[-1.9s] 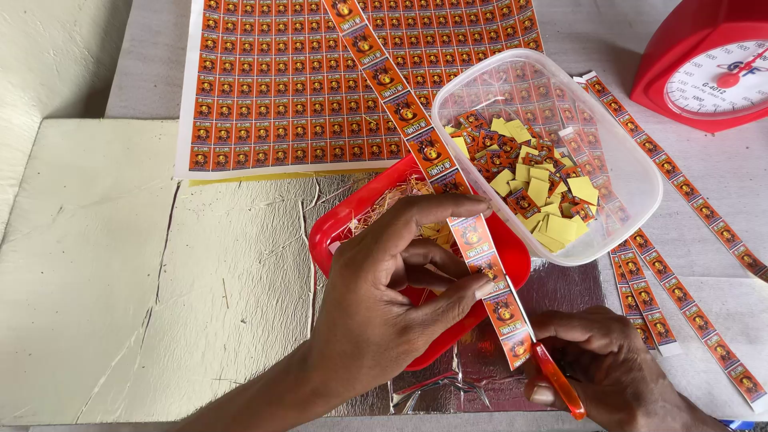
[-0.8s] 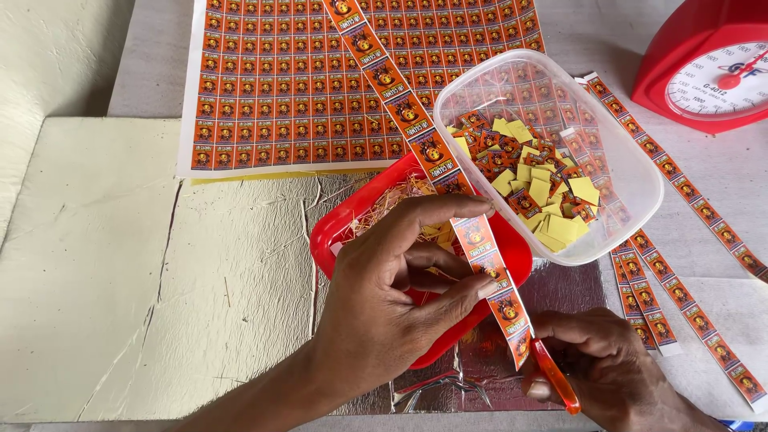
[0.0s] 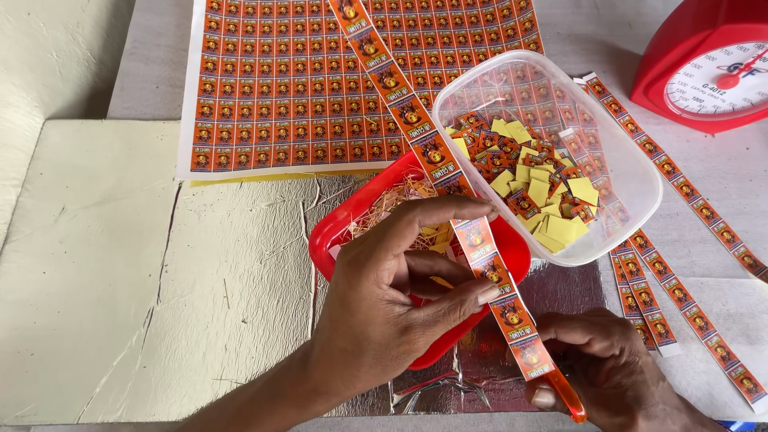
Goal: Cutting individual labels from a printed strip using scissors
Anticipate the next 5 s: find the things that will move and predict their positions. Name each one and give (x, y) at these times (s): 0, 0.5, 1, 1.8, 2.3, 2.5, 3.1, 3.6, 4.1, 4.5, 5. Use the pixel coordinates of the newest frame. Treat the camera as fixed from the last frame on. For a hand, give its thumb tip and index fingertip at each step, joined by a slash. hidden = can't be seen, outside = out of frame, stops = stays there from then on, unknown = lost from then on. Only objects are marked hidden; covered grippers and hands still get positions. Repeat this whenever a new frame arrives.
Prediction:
orange printed label strip: (454, 192) (462, 192) (462, 193) (437, 206) (446, 203) (453, 205) (460, 212) (460, 210) (447, 212) (456, 217) (457, 218)
left hand: (496, 293)/(482, 210) (503, 301)/(497, 220) (501, 302)/(495, 221) (490, 282)/(478, 208) (485, 281)/(498, 215) (492, 286)/(501, 215) (496, 293)/(505, 216) (494, 289)/(508, 212) (488, 277)/(475, 194) (492, 283)/(483, 204) (492, 284)/(482, 204)
right hand: (523, 395)/(502, 348) (525, 399)/(504, 346) (512, 395)/(504, 342) (511, 399)/(506, 341) (515, 398)/(500, 338) (513, 395)/(501, 353) (512, 370)/(495, 356) (516, 367)/(497, 346) (514, 364)/(495, 348) (511, 369)/(497, 352) (509, 369)/(494, 346)

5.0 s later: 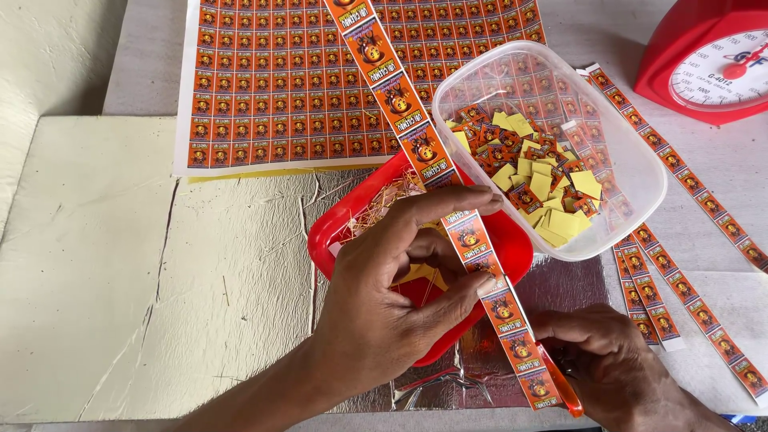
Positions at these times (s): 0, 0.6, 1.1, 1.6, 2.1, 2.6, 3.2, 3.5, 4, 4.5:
left hand: (495, 280)/(484, 199) (496, 281)/(491, 210) (497, 285)/(500, 219) (504, 288)/(498, 218) (494, 277)/(484, 196) (490, 275)/(481, 201) (499, 284)/(486, 209) (500, 283)/(487, 208) (498, 284)/(485, 210) (486, 271)/(468, 192)
right hand: (511, 366)/(496, 343) (513, 357)/(492, 343) (514, 357)/(493, 344) (511, 359)/(490, 346) (514, 354)/(497, 338) (511, 387)/(491, 340) (514, 371)/(496, 343) (515, 363)/(499, 342) (513, 365)/(499, 342) (514, 354)/(497, 342)

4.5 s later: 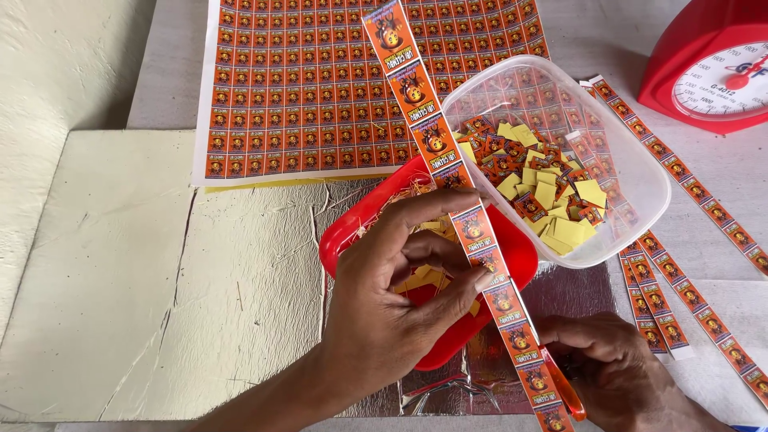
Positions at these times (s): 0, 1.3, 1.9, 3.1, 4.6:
orange printed label strip: (472, 223) (481, 228) (469, 230) (483, 238) (492, 250)
left hand: (490, 277)/(472, 202) (501, 286)/(484, 218) (490, 277)/(469, 206) (503, 294)/(488, 225) (506, 301)/(492, 231)

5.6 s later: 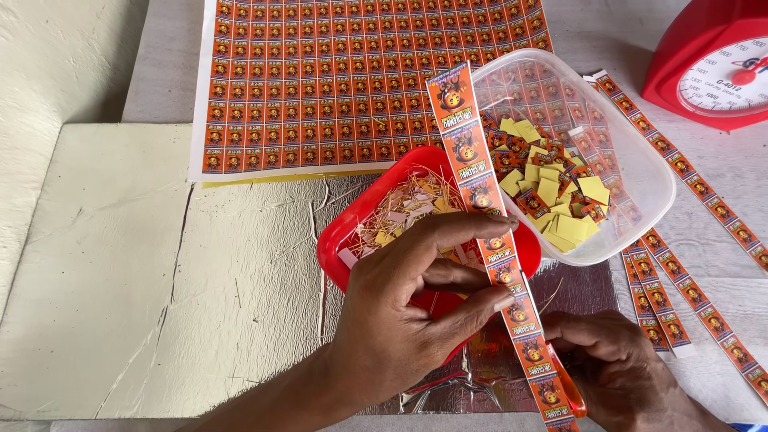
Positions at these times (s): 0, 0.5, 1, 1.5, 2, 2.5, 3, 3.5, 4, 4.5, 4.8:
orange printed label strip: (497, 247) (487, 253) (502, 265) (501, 265) (502, 265) (502, 264) (509, 282) stops
left hand: (510, 299)/(500, 230) (495, 278)/(477, 210) (513, 298)/(498, 229) (512, 300)/(496, 229) (511, 299)/(496, 229) (507, 287)/(490, 219) (507, 296)/(494, 232) (512, 300)/(496, 232) (509, 299)/(497, 230) (512, 298)/(497, 230) (502, 282)/(484, 219)
right hand: (527, 377)/(507, 348) (527, 356)/(506, 347) (523, 368)/(510, 350) (525, 360)/(511, 345) (527, 351)/(508, 345) (524, 354)/(509, 343) (521, 369)/(508, 350) (524, 360)/(510, 349) (523, 362)/(510, 347) (525, 359)/(509, 347) (529, 358)/(505, 345)

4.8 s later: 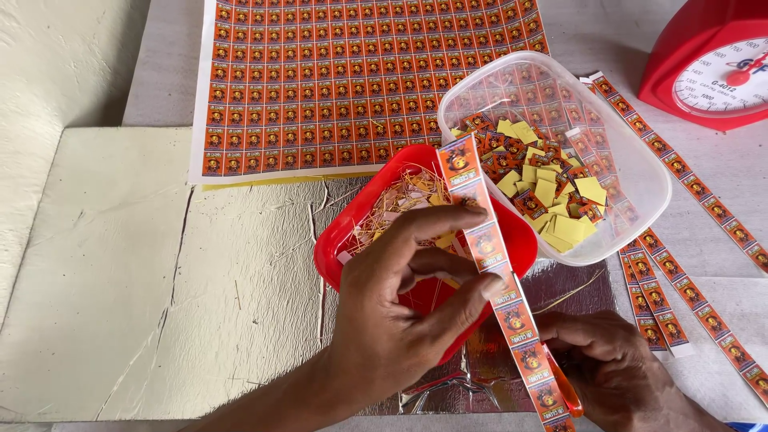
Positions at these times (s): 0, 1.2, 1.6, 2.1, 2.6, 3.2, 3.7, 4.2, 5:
orange printed label strip: (500, 283) (512, 298) (510, 298) (510, 298) (506, 303) (514, 314) (512, 311) (512, 310) (514, 320)
left hand: (498, 282)/(480, 219) (508, 300)/(492, 237) (507, 298)/(491, 236) (504, 289)/(488, 229) (494, 276)/(479, 227) (505, 295)/(487, 240) stops
right hand: (527, 357)/(503, 345) (524, 356)/(509, 347) (521, 357)/(507, 349) (519, 365)/(503, 346) (520, 358)/(506, 348) (517, 371)/(503, 348) (522, 353)/(505, 346) (516, 367)/(502, 344) (515, 369)/(504, 345)

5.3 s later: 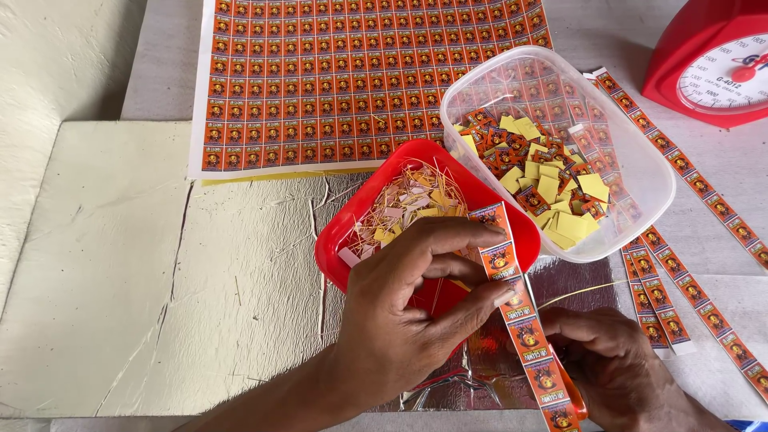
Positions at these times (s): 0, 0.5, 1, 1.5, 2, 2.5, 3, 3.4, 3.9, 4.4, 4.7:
left hand: (510, 293)/(492, 237) (508, 293)/(494, 236) (508, 293)/(494, 236) (497, 275)/(484, 227) (507, 291)/(498, 237) (509, 295)/(502, 245) (509, 296)/(503, 244) (509, 295)/(503, 244) (499, 274)/(496, 243) (501, 279)/(492, 251) (507, 291)/(499, 252)
right hand: (518, 374)/(506, 343) (524, 353)/(507, 341) (521, 364)/(509, 344) (519, 362)/(507, 344) (524, 353)/(507, 338) (521, 361)/(505, 338) (519, 361)/(507, 343) (524, 354)/(506, 342) (519, 370)/(504, 345) (517, 367)/(501, 343) (525, 355)/(510, 344)

